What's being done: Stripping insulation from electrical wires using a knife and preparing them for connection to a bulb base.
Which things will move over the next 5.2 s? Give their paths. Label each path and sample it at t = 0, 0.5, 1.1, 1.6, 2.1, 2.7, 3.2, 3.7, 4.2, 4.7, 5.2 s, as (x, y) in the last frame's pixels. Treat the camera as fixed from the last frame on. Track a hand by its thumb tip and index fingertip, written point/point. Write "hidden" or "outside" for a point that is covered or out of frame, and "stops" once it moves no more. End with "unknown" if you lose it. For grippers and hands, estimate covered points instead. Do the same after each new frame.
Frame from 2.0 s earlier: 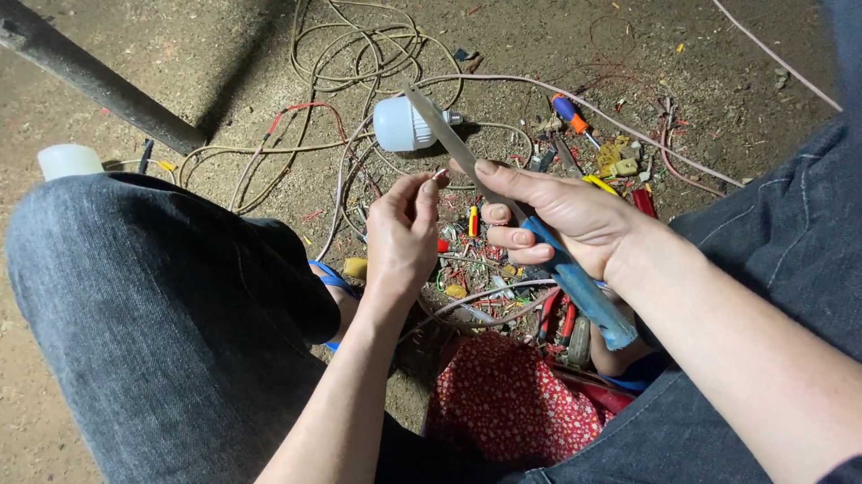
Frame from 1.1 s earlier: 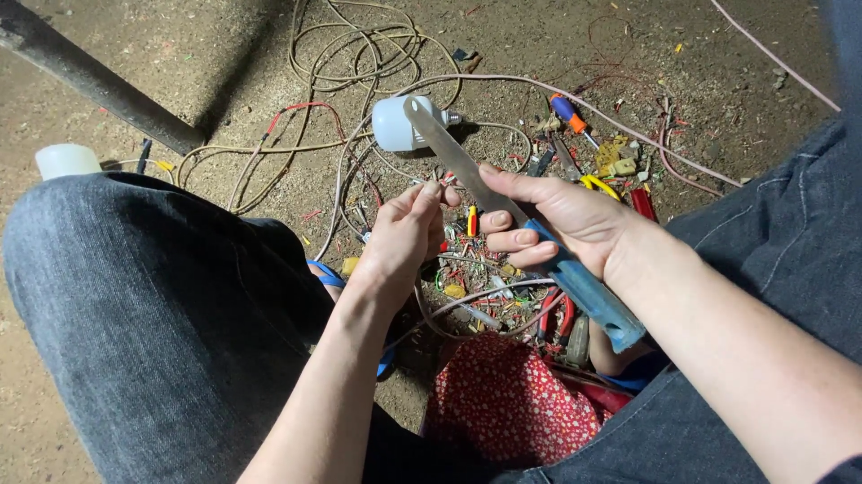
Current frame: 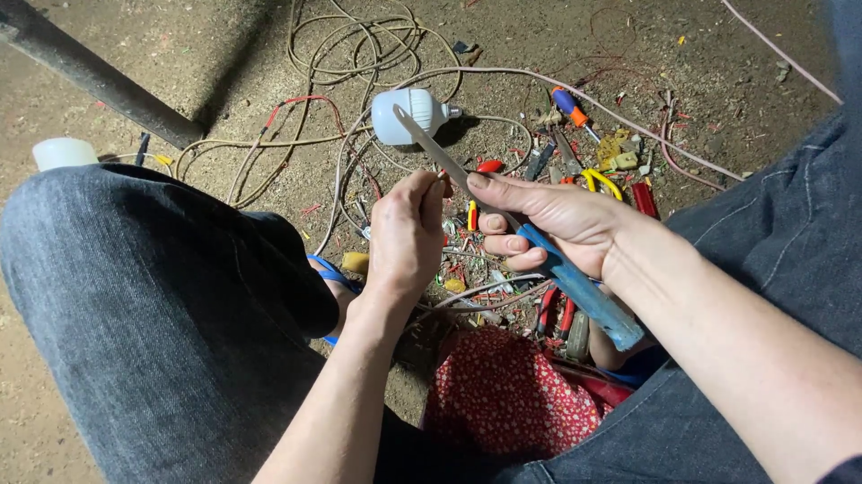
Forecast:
knife with blue handle: (520, 229) (522, 231) (522, 232) (510, 246) (503, 257) (497, 249) (557, 214) (524, 220) (518, 230) (518, 234) (513, 244)
pale pink electrical cable: (440, 176) (443, 178) (442, 180) (442, 186) (441, 201) (442, 201) (432, 178) (441, 181) stops
left hand: (433, 183)/(450, 196) (434, 186)/(449, 196) (433, 188)/(448, 199) (440, 196)/(450, 206) (441, 213)/(453, 216) (445, 212)/(462, 215) (428, 186)/(453, 187) (431, 187)/(458, 199) (424, 182)/(441, 187) (421, 184)/(435, 187) (428, 190)/(436, 189)
right hand: (480, 175)/(465, 186) (480, 177)/(466, 192) (480, 178)/(472, 197) (463, 196)/(453, 199) (454, 212)/(455, 192) (457, 212)/(460, 190) (524, 138)/(530, 143) (475, 158)/(481, 189) (469, 170)/(470, 198) (473, 181)/(447, 189) (465, 201)/(443, 188)

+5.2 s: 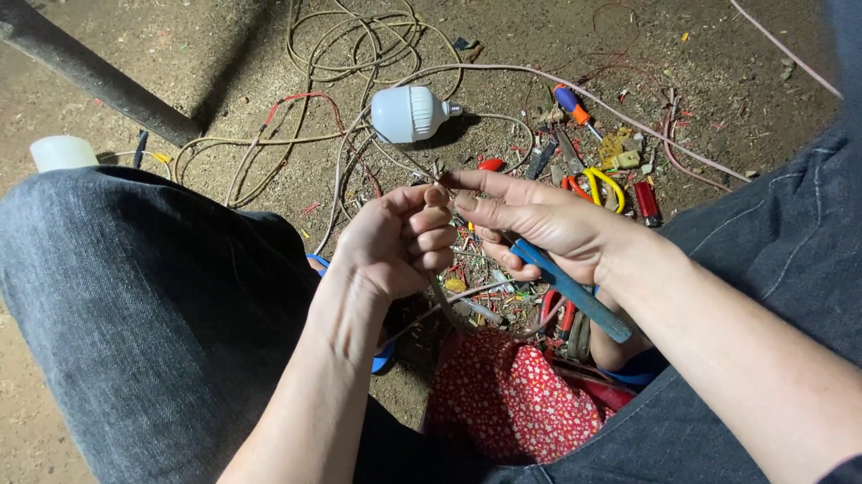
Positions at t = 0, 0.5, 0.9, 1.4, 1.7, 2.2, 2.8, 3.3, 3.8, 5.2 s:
knife with blue handle: (513, 243) (516, 239) (511, 245) (514, 247) (511, 248) (491, 221) (498, 232) (567, 203) (523, 217) (516, 233)
pale pink electrical cable: (438, 181) (445, 181) (445, 189) (448, 196) (447, 198) (438, 204) (444, 198) (437, 179) stops
left hand: (428, 188)/(436, 187) (441, 192)/(449, 192) (437, 194)/(456, 213) (447, 202)/(465, 214) (443, 204)/(467, 203) (440, 204)/(459, 202) (446, 201)/(461, 191) (429, 189)/(454, 196) (432, 178)/(458, 186) (429, 180)/(452, 193)
right hand: (465, 200)/(443, 186) (468, 189)/(454, 181) (468, 203)/(457, 191) (469, 207)/(459, 197) (462, 207)/(461, 189) (458, 217)/(453, 178) (464, 210)/(458, 183) (538, 122)/(542, 125) (472, 146)/(476, 181) (470, 175)/(446, 183)

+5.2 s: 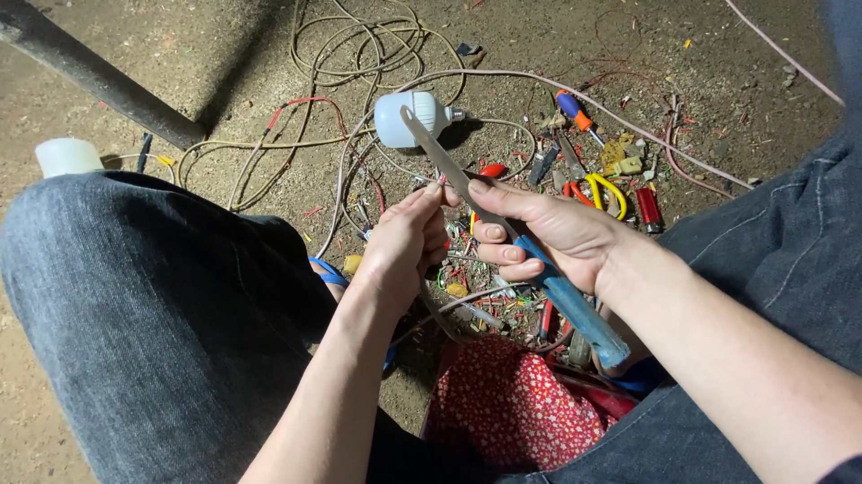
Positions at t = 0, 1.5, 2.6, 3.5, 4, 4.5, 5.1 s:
knife with blue handle: (519, 238) (499, 223) (522, 238) (519, 218) (500, 240) (507, 242) (507, 244)
pale pink electrical cable: (439, 181) (445, 204) (453, 188) (435, 178) (452, 186) (463, 184) (419, 184)
left hand: (432, 184)/(455, 197) (444, 203)/(447, 218) (438, 196)/(457, 207) (434, 185)/(455, 175) (452, 196)/(454, 190) (466, 194)/(468, 188) (418, 190)/(426, 186)
right hand: (474, 180)/(449, 188) (460, 217)/(465, 191) (472, 182)/(466, 181) (474, 136)/(460, 167) (488, 158)/(476, 189) (490, 152)/(487, 199) (463, 148)/(484, 211)

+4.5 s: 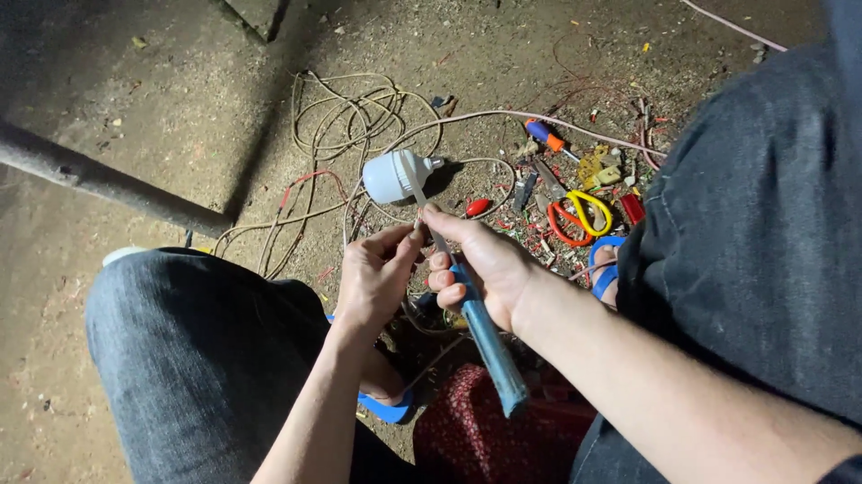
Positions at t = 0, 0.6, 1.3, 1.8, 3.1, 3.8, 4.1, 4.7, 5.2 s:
knife with blue handle: (457, 273) (442, 277) (430, 282) (436, 288) (424, 274) (436, 302) (440, 293) (448, 288) (446, 271)
pale pink electrical cable: (418, 226) (380, 233) (384, 228) (390, 233) (384, 263) (382, 259) (385, 258) (389, 259) (395, 263)
left hand: (421, 234)/(425, 228) (378, 240)/(389, 233) (383, 232)/(388, 228) (385, 240)/(387, 232) (395, 254)/(409, 259) (397, 248)/(410, 259) (388, 252)/(407, 251) (390, 260)/(407, 258) (401, 261)/(417, 262)
right hand: (420, 199)/(433, 237) (387, 203)/(416, 253) (388, 212)/(409, 253) (397, 224)/(408, 260) (383, 279)/(381, 231) (378, 267)/(395, 236) (385, 266)/(397, 226) (395, 265)/(404, 229) (416, 272)/(405, 229)

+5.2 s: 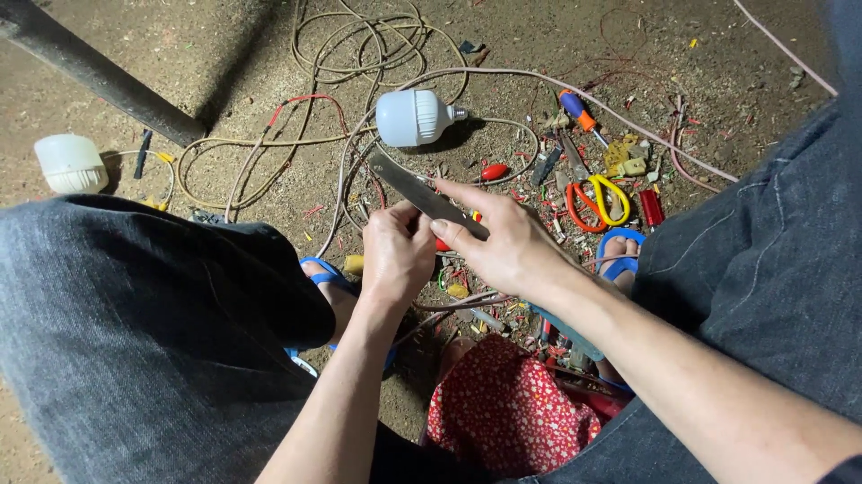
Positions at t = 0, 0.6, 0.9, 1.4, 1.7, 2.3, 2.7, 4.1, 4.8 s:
knife with blue handle: (481, 235) (485, 234) (489, 232) (497, 255) (499, 255) (496, 248) (492, 254) (497, 256) (575, 219)
pale pink electrical cable: (423, 216) (432, 218) (435, 217) (437, 209) (436, 212) (433, 213) (430, 212) (438, 214) (409, 174)
left hand: (430, 216)/(447, 220) (430, 219)/(446, 225) (429, 221)/(444, 225) (432, 213)/(447, 209) (434, 217)/(450, 220) (435, 217)/(447, 223) (431, 221)/(445, 223) (435, 221)/(446, 231) (409, 184)/(421, 172)
right hand: (449, 231)/(442, 181) (455, 229)/(444, 197) (457, 227)/(448, 196) (450, 214)/(451, 189) (452, 215)/(452, 192) (451, 215)/(448, 184) (445, 215)/(443, 190) (451, 222)/(448, 195) (543, 151)/(558, 136)

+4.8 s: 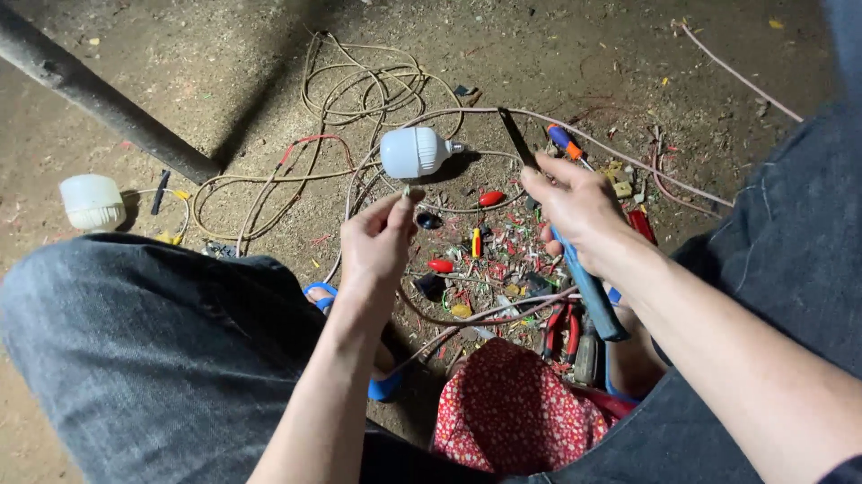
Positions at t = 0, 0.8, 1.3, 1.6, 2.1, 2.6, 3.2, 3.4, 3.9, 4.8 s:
knife with blue handle: (560, 235) (520, 255) (523, 258) (526, 260) (529, 263) (531, 253) (537, 251) (538, 251) (533, 254) (524, 269)
pale pink electrical cable: (407, 195) (433, 203) (468, 228) (473, 230) (481, 232) (494, 241) (498, 242) (494, 242) (484, 246) (485, 244)
left hand: (407, 204)/(418, 194) (431, 212)/(437, 196) (464, 235)/(467, 218) (470, 240)/(472, 224) (480, 243)/(483, 230) (490, 247)/(498, 233) (490, 252)/(498, 234) (488, 251)/(496, 236) (481, 251)/(493, 240) (482, 256)/(485, 239)
right hand: (528, 174)/(542, 162) (466, 208)/(476, 206) (466, 220)/(484, 206) (477, 225)/(494, 207) (484, 231)/(493, 207) (497, 239)/(511, 226) (506, 243)/(507, 231) (505, 243)/(510, 232) (486, 245)/(504, 241) (489, 251)/(508, 247)

